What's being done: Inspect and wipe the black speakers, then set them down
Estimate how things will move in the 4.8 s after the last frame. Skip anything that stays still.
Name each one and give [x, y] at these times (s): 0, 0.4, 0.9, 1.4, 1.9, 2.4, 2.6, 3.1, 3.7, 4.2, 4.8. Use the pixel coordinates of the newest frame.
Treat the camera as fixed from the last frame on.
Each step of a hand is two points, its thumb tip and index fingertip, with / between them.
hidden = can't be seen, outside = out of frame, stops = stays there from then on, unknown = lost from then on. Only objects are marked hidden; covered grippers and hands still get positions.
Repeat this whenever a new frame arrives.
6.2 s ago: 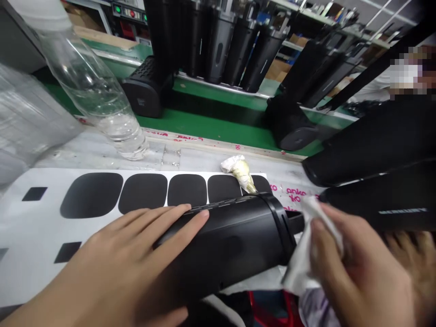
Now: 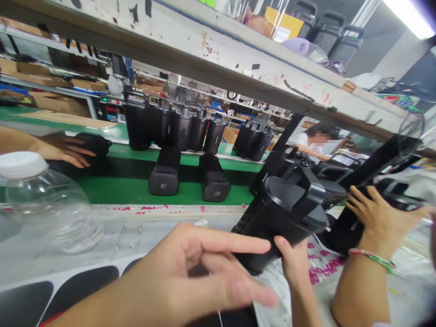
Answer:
black speaker with handle: [279, 223] [274, 224] [222, 244] [209, 236] [212, 219] [221, 237] [218, 241] [217, 225] [204, 249] [207, 236] [200, 246]
white wiping cloth: [274, 292] [274, 292] [274, 292] [274, 292] [261, 284] [262, 225] [239, 233] [277, 226] [248, 212] [299, 269] [272, 210]
left hand: [262, 277]/[267, 237] [236, 220]/[235, 209] [216, 268]/[202, 164] [224, 236]/[175, 149] [218, 226]/[203, 168] [215, 260]/[222, 180] [211, 264]/[220, 176] [238, 237]/[224, 173] [255, 245]/[253, 194] [243, 243]/[212, 168] [241, 241]/[224, 169]
right hand: [271, 228]/[283, 215] [269, 231]/[285, 212] [393, 187]/[349, 188] [281, 207]/[263, 206] [261, 275]/[263, 272] [263, 248]/[247, 257] [256, 256]/[230, 231] [268, 230]/[251, 223] [241, 219]/[229, 197] [303, 261]/[285, 251] [267, 205]/[265, 205]

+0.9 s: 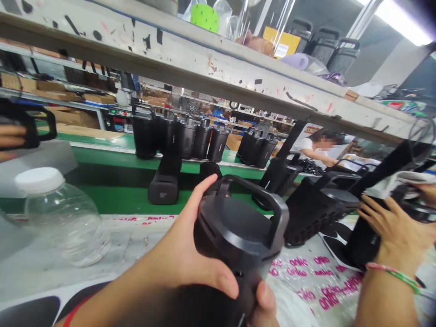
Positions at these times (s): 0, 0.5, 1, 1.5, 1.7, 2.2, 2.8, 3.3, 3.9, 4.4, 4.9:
black speaker with handle: [232, 259] [218, 251] [221, 232] [232, 252] [228, 257] [226, 238] [214, 265] [217, 251] [210, 262] [218, 262] [225, 278]
white wiping cloth: [293, 307] [293, 307] [275, 305] [276, 242] [256, 252] [290, 241] [262, 230] [316, 289] [284, 225] [287, 224] hidden
left hand: [233, 290]/[210, 176] [235, 252]/[184, 162] [227, 240]/[211, 179] [226, 277]/[230, 192] [223, 282]/[228, 188] [248, 252]/[231, 184] [267, 261]/[262, 206] [254, 259]/[220, 179] [252, 256]/[232, 181] [262, 278]/[252, 192] [262, 289]/[264, 205]
right hand: [411, 197]/[363, 197] [292, 219]/[272, 217] [273, 294]/[275, 290] [276, 266]/[261, 276] [272, 277]/[244, 250] [279, 244]/[261, 236] [252, 233]/[238, 210] [319, 279]/[299, 267] [278, 218]/[275, 218] [270, 198]/[257, 201] unknown

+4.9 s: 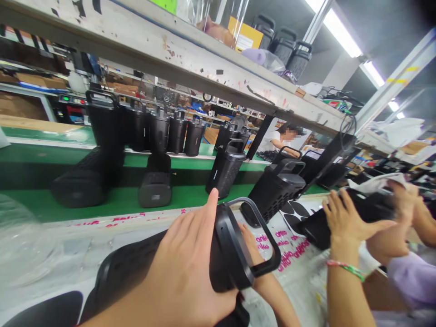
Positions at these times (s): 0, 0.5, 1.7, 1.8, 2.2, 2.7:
black speaker with handle: [184, 263] [194, 245] [185, 237] [182, 233] [177, 239] [172, 245]
left hand: [222, 266]/[220, 192] [212, 258]/[203, 176] [192, 251]/[177, 161] [194, 228]/[185, 177] [181, 201]/[181, 181] [176, 197]/[181, 192]

